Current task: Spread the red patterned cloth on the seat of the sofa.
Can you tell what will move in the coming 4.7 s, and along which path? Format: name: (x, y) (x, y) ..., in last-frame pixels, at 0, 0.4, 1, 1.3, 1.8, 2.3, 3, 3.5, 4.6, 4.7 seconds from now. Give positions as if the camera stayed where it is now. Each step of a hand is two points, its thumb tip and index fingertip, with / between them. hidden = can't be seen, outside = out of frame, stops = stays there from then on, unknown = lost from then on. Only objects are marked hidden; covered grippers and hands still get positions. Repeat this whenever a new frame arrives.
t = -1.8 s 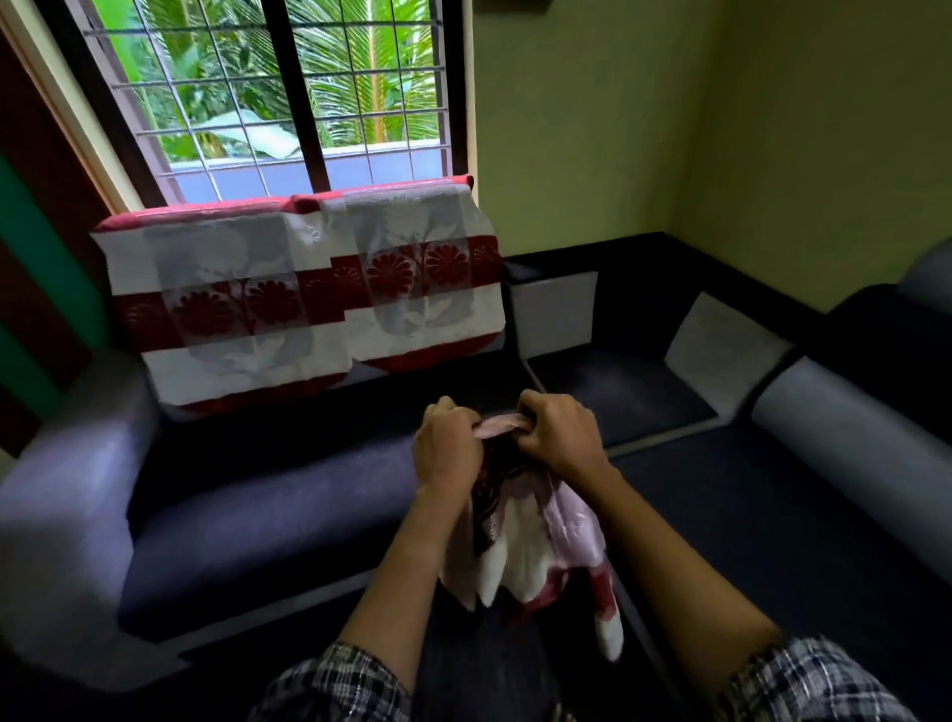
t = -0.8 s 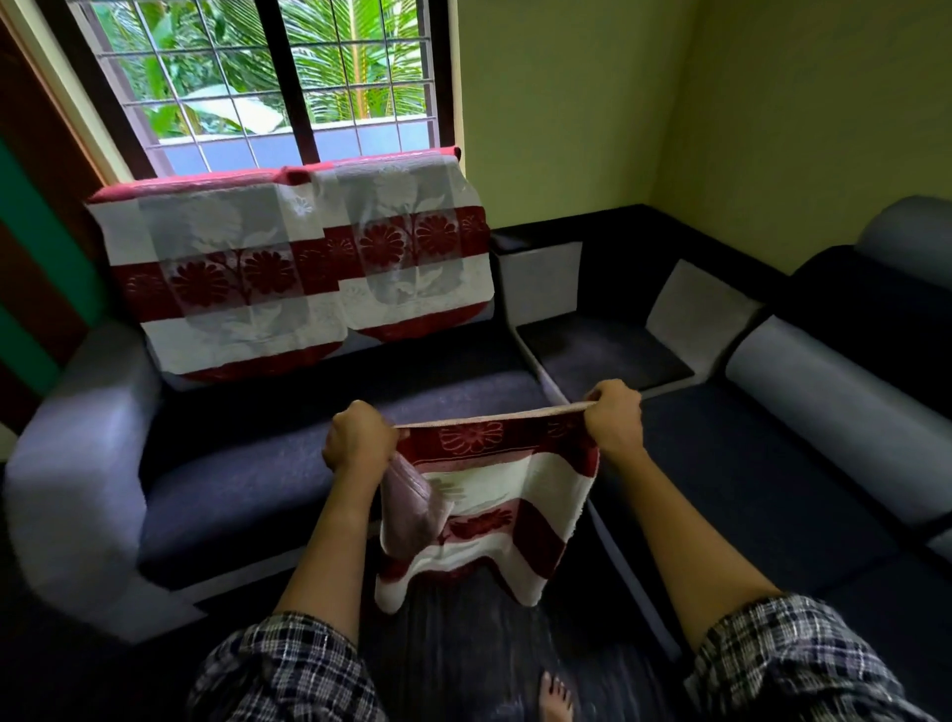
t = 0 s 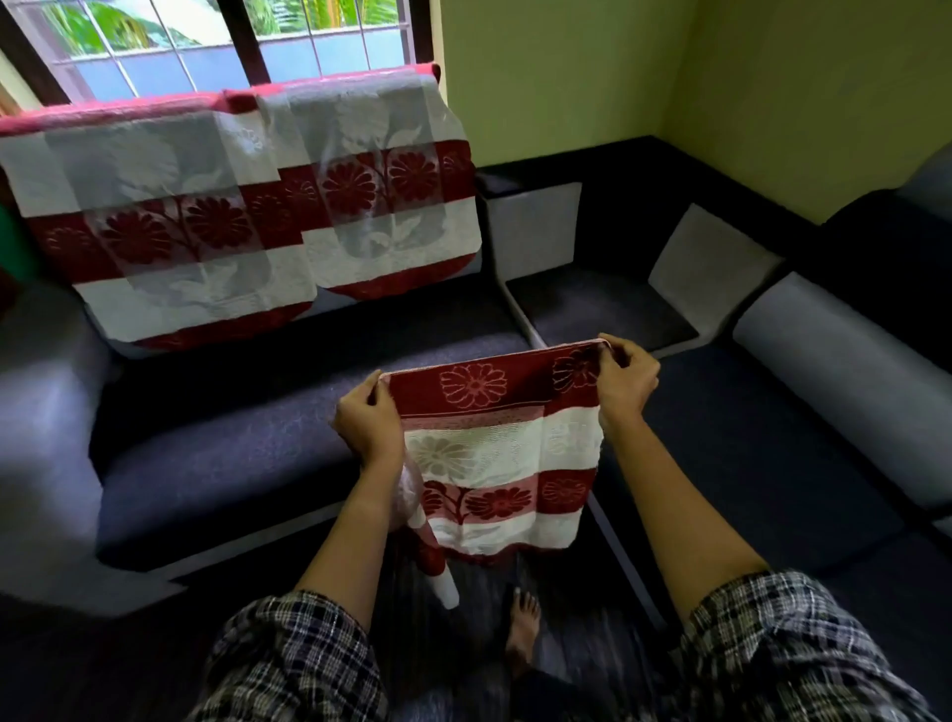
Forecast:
red and white floral cloth: (491, 469) (490, 413) (482, 351) (469, 334) (462, 328) (452, 325) (457, 328) (456, 339) (444, 348) (439, 351)
left hand: (379, 378)/(380, 371) (407, 346)/(420, 345) (418, 304)/(418, 306) (410, 292)/(411, 296) (401, 292)/(400, 296) (397, 295)/(394, 300) (445, 298)/(435, 298) (441, 313)/(434, 310) (370, 383)/(366, 384) (375, 385)/(372, 389)
right hand: (602, 347)/(598, 338) (574, 317)/(570, 312) (544, 286)/(539, 284) (522, 278)/(517, 276) (495, 272)/(495, 274) (479, 271)/(480, 272) (456, 294)/(465, 286) (448, 307)/(456, 301) (390, 410)/(391, 405) (386, 409)/(387, 407)

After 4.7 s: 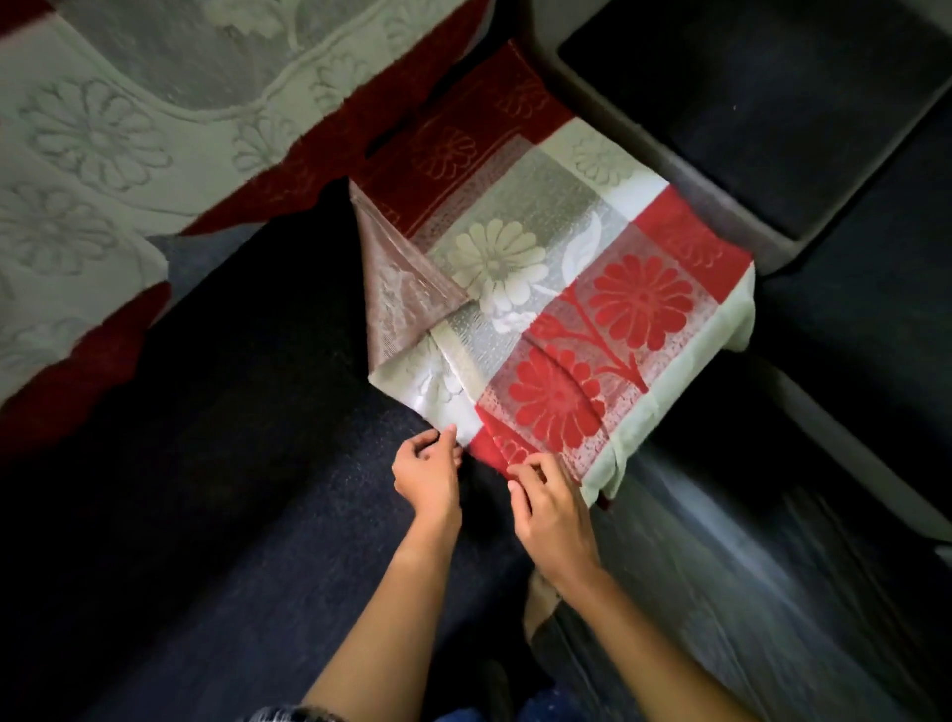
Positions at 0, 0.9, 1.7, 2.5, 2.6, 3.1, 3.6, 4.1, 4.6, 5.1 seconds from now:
red and white floral cloth: (550, 298) (531, 322) (523, 325) (530, 301) (520, 289) (495, 293) (491, 293) (503, 306) stops
left hand: (449, 429)/(444, 435) (393, 451)/(387, 460) (374, 462)/(368, 465) (384, 340)/(386, 313) (345, 307)/(347, 293) (245, 291)/(239, 297) (287, 291)/(282, 275) (324, 317)/(315, 283) (373, 389)/(357, 340) (437, 500)/(448, 450)
right hand: (513, 482)/(509, 472) (478, 486)/(475, 492) (453, 538)/(459, 538) (424, 368)/(415, 357) (420, 356)/(411, 344) (328, 353)/(331, 334) (324, 343)/(327, 315) (356, 349)/(380, 314) (397, 428)/(437, 392) (455, 515)/(509, 486)

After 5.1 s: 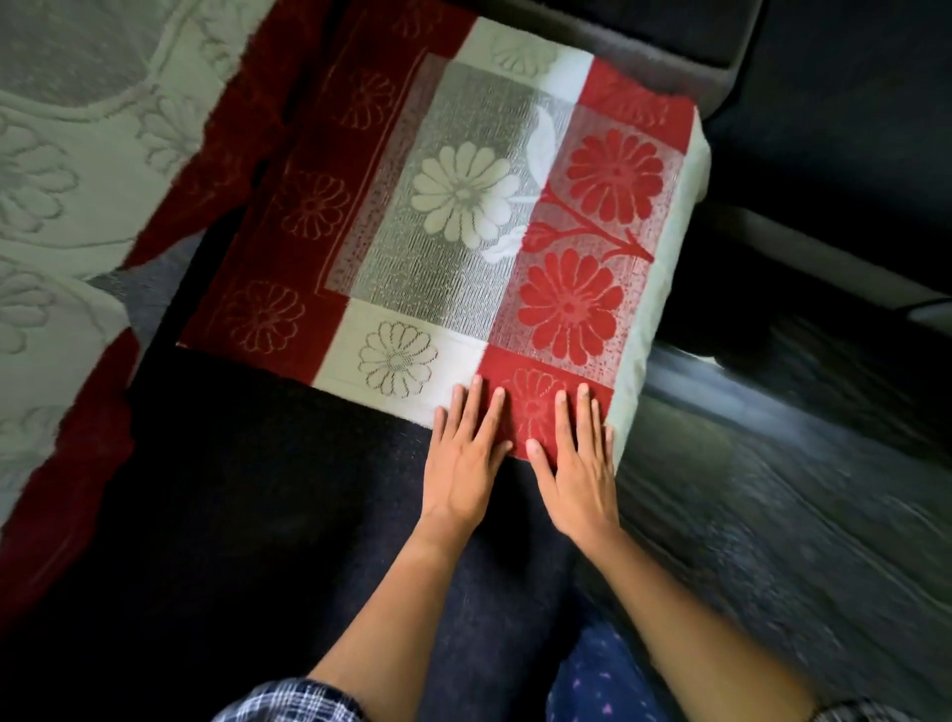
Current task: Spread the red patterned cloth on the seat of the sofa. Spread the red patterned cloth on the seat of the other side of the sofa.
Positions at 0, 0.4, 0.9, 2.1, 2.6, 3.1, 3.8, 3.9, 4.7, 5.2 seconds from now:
left hand: (509, 436)/(498, 386) (532, 433)/(510, 404) outside/(878, 265) unknown
right hand: (534, 441)/(569, 395) (571, 446)/(578, 426) outside unknown

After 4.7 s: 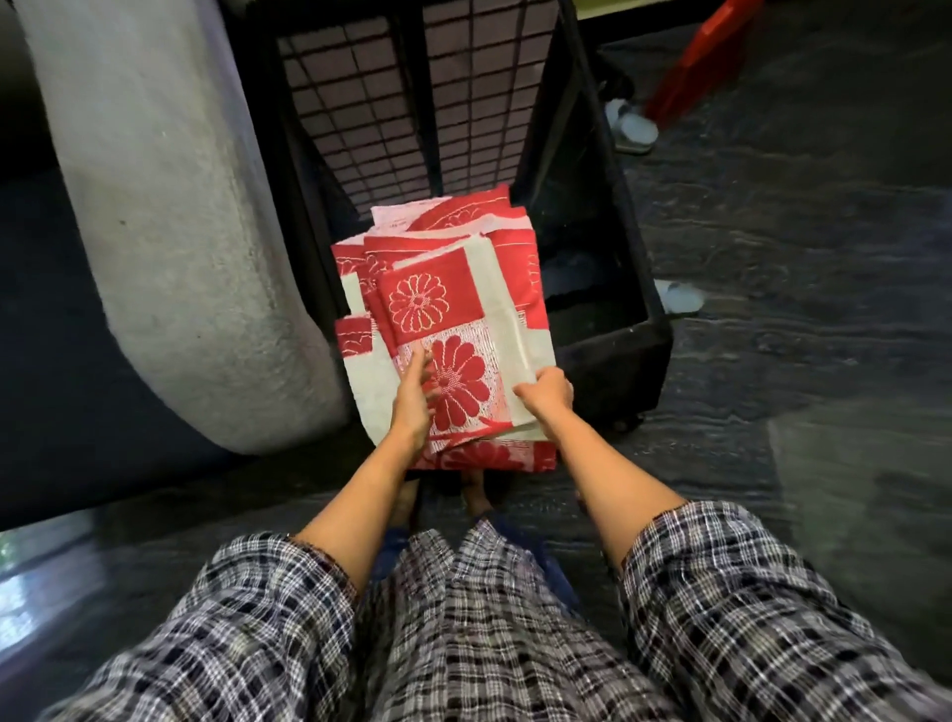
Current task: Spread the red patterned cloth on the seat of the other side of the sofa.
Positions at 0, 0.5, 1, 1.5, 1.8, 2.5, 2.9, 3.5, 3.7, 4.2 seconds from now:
red and white floral cloth: (454, 342) (435, 307) (283, 403) outside outside outside outside outside outside outside
left hand: (418, 346)/(437, 354) (416, 380)/(411, 364) (188, 415)/(189, 403) outside unknown
right hand: (516, 388)/(523, 389) (480, 327)/(478, 327) (272, 378)/(272, 362) outside unknown

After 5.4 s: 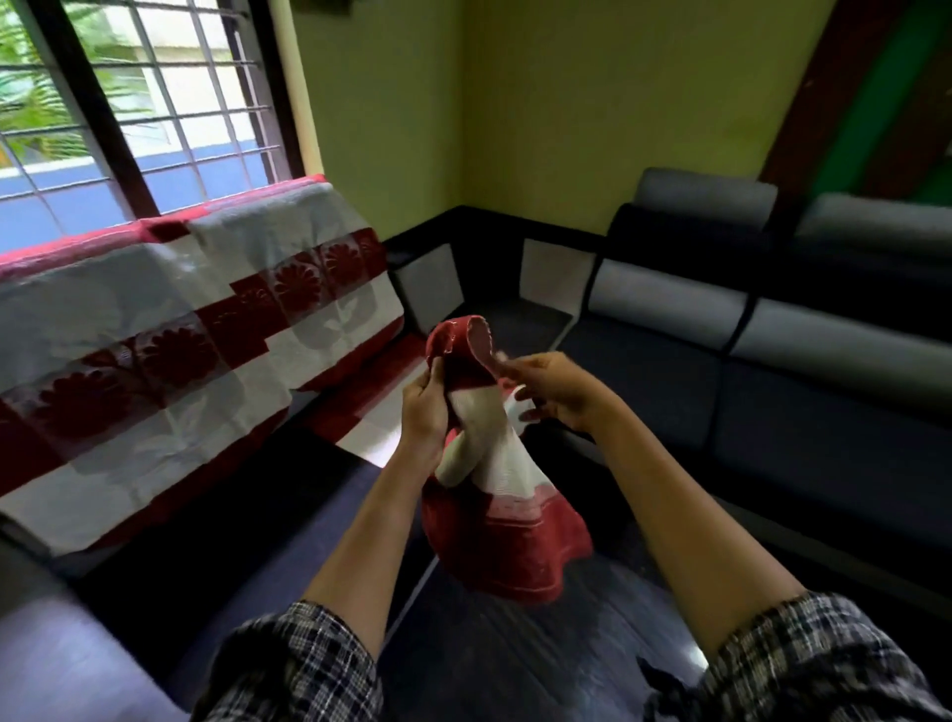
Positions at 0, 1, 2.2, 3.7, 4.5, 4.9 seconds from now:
red and white floral cloth: (491, 469) (535, 511) (563, 552) (558, 568) (465, 559) (405, 509)
left hand: (442, 360)/(468, 366) (504, 339)/(534, 373) (597, 419)/(611, 404) (454, 532)/(460, 542) (363, 521)/(362, 535) (321, 478)/(324, 490)
right hand: (493, 363)/(490, 379) (619, 407)/(607, 406) (597, 438)/(548, 394) (630, 428)/(617, 429) (497, 424)/(494, 421) (441, 410)/(441, 410)

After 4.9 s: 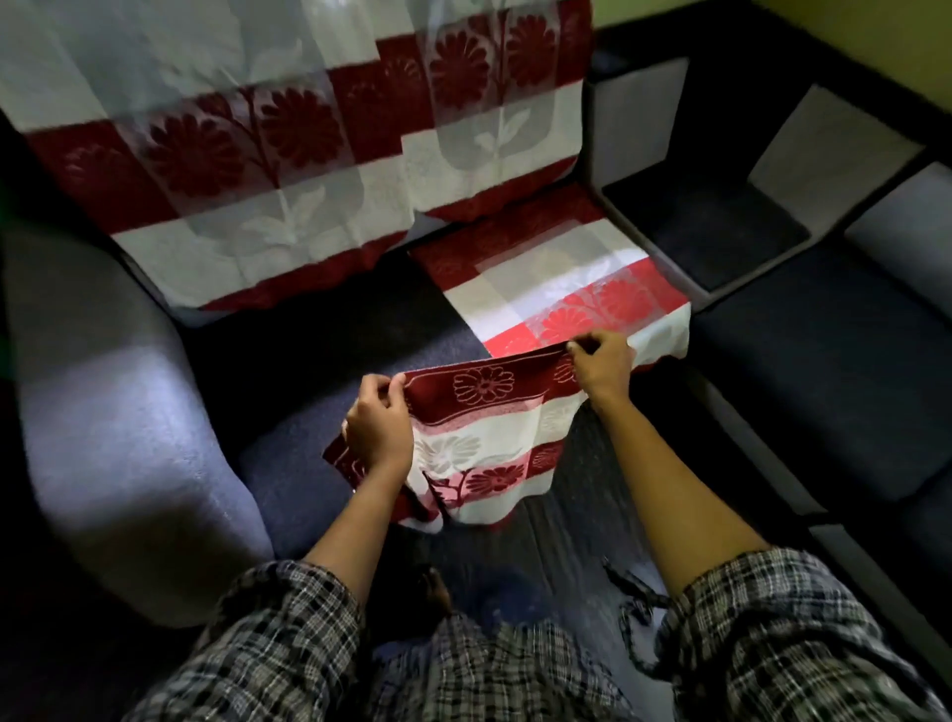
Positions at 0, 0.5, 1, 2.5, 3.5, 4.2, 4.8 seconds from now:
red and white floral cloth: (476, 447) (436, 351) (408, 322) (413, 355) (403, 373) (382, 382) (368, 361)
left hand: (391, 371)/(391, 384) (352, 301)/(355, 309) (321, 268)/(319, 277) (398, 337)/(398, 330) (360, 452)/(363, 451) (299, 455)/(309, 463) (298, 368)/(300, 358)
right hand: (571, 339)/(571, 336) (480, 266)/(477, 268) (425, 227)/(426, 228) (428, 338)/(437, 329) (379, 476)/(379, 466) (294, 511)/(300, 499) (276, 401)/(289, 408)

